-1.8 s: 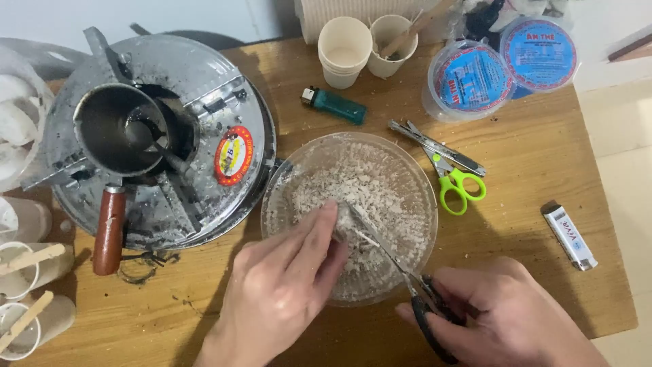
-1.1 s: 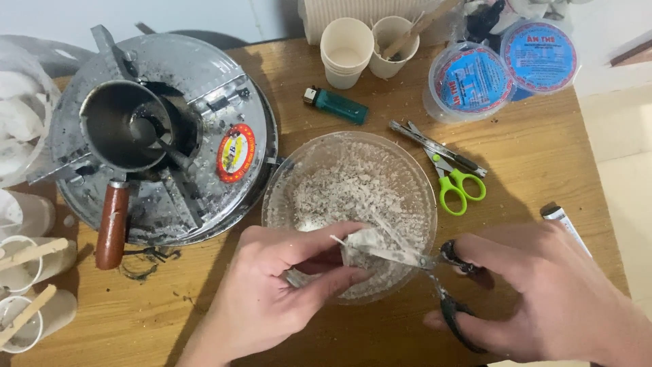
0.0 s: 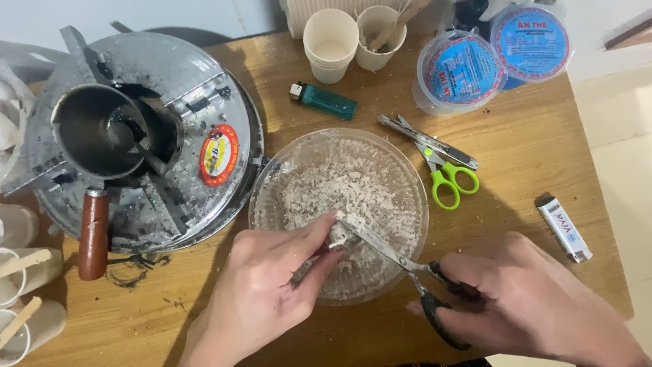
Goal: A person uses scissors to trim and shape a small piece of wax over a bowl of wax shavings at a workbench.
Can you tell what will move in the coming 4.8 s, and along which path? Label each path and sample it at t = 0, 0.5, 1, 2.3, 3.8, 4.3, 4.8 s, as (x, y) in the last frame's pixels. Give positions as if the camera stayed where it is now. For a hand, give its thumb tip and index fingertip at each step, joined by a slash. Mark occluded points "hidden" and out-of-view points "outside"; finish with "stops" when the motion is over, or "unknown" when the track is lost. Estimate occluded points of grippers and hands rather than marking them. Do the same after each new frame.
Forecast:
black-handled scissors: (412, 269) (414, 269) (410, 267) (418, 275) (417, 268) (422, 256) (408, 255)
small wax candle piece with wick: (341, 233) (342, 237) (343, 235) (348, 243) (341, 222) (329, 223) (322, 212)
left hand: (342, 255)/(338, 220) (343, 258)/(338, 218) (344, 251)/(334, 231) (344, 264)/(341, 222) (337, 238)/(321, 206) (329, 246)/(309, 204) (333, 243)/(309, 198)
right hand: (422, 299)/(476, 302) (413, 320)/(479, 303) (416, 301)/(475, 301) (415, 324)/(484, 304) (414, 315)/(476, 297) (418, 292)/(464, 293) (410, 289)/(453, 284)

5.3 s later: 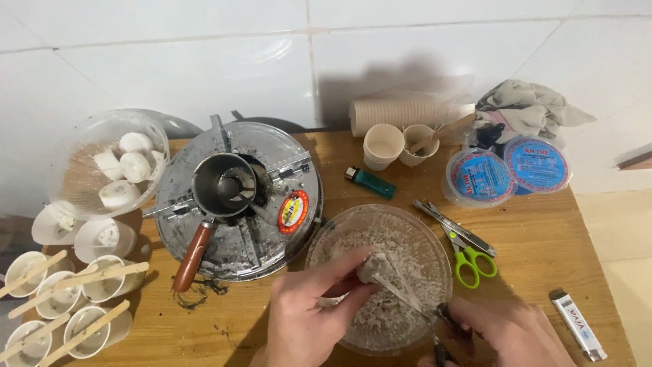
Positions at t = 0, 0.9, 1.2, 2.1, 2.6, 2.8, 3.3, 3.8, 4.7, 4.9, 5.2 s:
black-handled scissors: (428, 321) (434, 314) (438, 311) (427, 322) stops
small wax candle piece with wick: (374, 269) (385, 284) (382, 275) (384, 282) (379, 282) (378, 280) (373, 273) (376, 277) (374, 277) (370, 273) (369, 271)
left hand: (378, 290)/(370, 252) (388, 297)/(389, 271) (375, 280)/(378, 262) (385, 287)/(375, 273) (379, 285)/(370, 276) (383, 286)/(372, 278) (370, 278)/(362, 271) (380, 283)/(362, 276) (372, 282)/(363, 273) (374, 275)/(360, 271) (371, 275)/(352, 277)
right hand: (427, 363)/(461, 340) (431, 359)/(476, 339) (437, 357)/(473, 335) (422, 345)/(470, 345) (422, 362)/(472, 343) outside/(475, 348) (423, 362)/(470, 348) (422, 358)/(473, 350) (418, 356)/(462, 342) (418, 352)/(468, 348) (431, 351)/(476, 356)

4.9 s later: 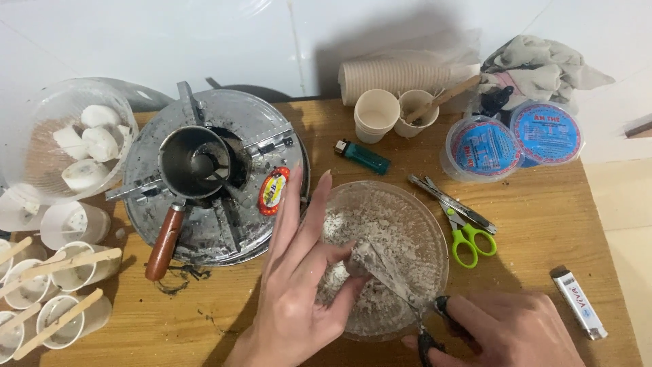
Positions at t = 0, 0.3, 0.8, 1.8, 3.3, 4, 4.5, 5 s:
black-handled scissors: (419, 308) (419, 306) (417, 305) (417, 303) (404, 300) (410, 306) (445, 295) (437, 297)
small wax candle piece with wick: (360, 260) (359, 258) (369, 272) (372, 272) (366, 267) (361, 257) (378, 277) (377, 276)
left hand: (364, 263)/(348, 259) (360, 263)/(339, 266) (378, 276)/(355, 271) (382, 279)/(360, 268) (374, 270)/(349, 268) (366, 264)/(345, 261) (386, 293)/(378, 259) (373, 292)/(376, 264)
right hand: (413, 337)/(466, 334) (427, 335)/(474, 340) (414, 340)/(467, 332) (419, 338)/(459, 319) (420, 333)/(456, 332) (415, 337)/(456, 341) (457, 336)/(492, 305) (453, 329)/(500, 307)

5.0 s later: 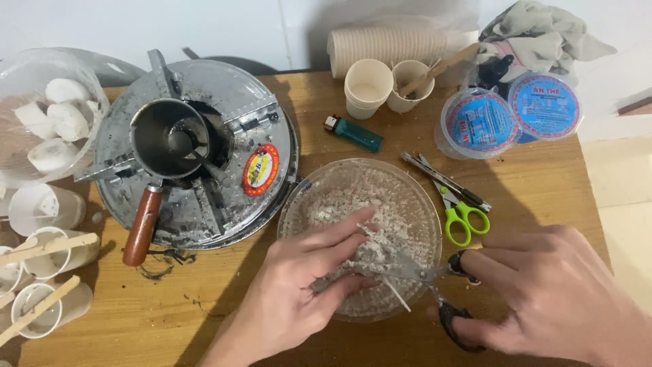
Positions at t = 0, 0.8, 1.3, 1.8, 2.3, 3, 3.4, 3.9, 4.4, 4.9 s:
black-handled scissors: (430, 278) (427, 280) (427, 285) (427, 285) (427, 283) (419, 277) (420, 280) (420, 274) (418, 272) (412, 273)
small wax candle piece with wick: (369, 258) (371, 263) (373, 267) (372, 270) (364, 260) (369, 263) (362, 257) (367, 263) (361, 253) (357, 249)
left hand: (364, 275)/(367, 246) (374, 282)/(378, 250) (377, 285)/(362, 289) (379, 289)/(371, 257) (368, 274)/(359, 247) (374, 280)/(362, 250) (368, 268)/(342, 265) (369, 279)/(363, 252) (361, 261)/(341, 260) (360, 259)/(343, 258)
right hand: (446, 309)/(494, 286) (439, 308)/(483, 284) (439, 315)/(491, 299) (441, 315)/(484, 288) (442, 316)/(493, 302) (433, 305)/(475, 284) (435, 311)/(479, 299) (441, 306)/(480, 279) (444, 305)/(482, 295) (421, 312)/(470, 295)

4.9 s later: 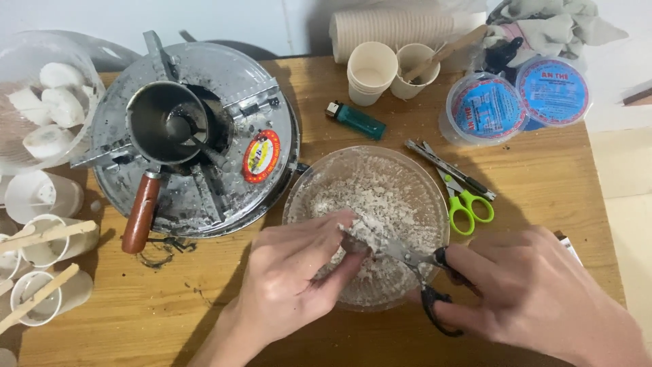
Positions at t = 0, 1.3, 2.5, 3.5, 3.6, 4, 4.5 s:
black-handled scissors: (415, 261) (408, 256) (392, 268) (403, 268) (398, 271) (386, 276) (403, 282)
small wax candle piece with wick: (360, 236) (360, 236) (340, 218) (359, 234) (357, 230) (352, 215) (357, 224)
left hand: (363, 246)/(345, 245) (364, 251)/(333, 264) (346, 234)/(326, 207) (358, 249)/(331, 231) (348, 241)/(327, 229) (350, 230)/(336, 203) (353, 238)/(340, 213)
right hand: (424, 300)/(474, 283) (416, 292)/(468, 275) (390, 297)/(441, 294) (399, 299)/(450, 289) (398, 307)/(444, 289) (384, 312)/(440, 309) (393, 317)/(437, 322)

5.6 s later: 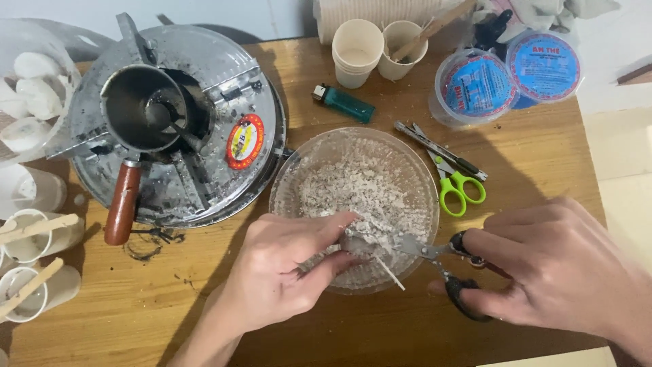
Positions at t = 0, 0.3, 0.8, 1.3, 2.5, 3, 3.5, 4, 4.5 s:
black-handled scissors: (433, 254) (434, 251) (427, 252) (426, 241) (431, 187) (448, 195) (466, 185) (481, 151) (440, 177)
small wax candle piece with wick: (360, 240) (359, 233) (360, 233) (355, 222) hidden hidden hidden (346, 188) (339, 199)
left hand: (352, 251)/(356, 221) (351, 249)/(354, 215) (351, 251)/(354, 212) (346, 238)/(345, 204) (324, 228)/(342, 190) (328, 217)/(338, 179) (281, 192)/(332, 144) (362, 213)/(365, 210) (353, 225)/(352, 193)
right hand: (449, 277)/(505, 268) (457, 269)/(496, 264) (447, 285)/(496, 262) (448, 267)/(493, 262) (461, 219)/(508, 211) (485, 227)/(540, 230) (496, 216)/(545, 198) (515, 184)/(512, 163) (477, 190)/(480, 161)

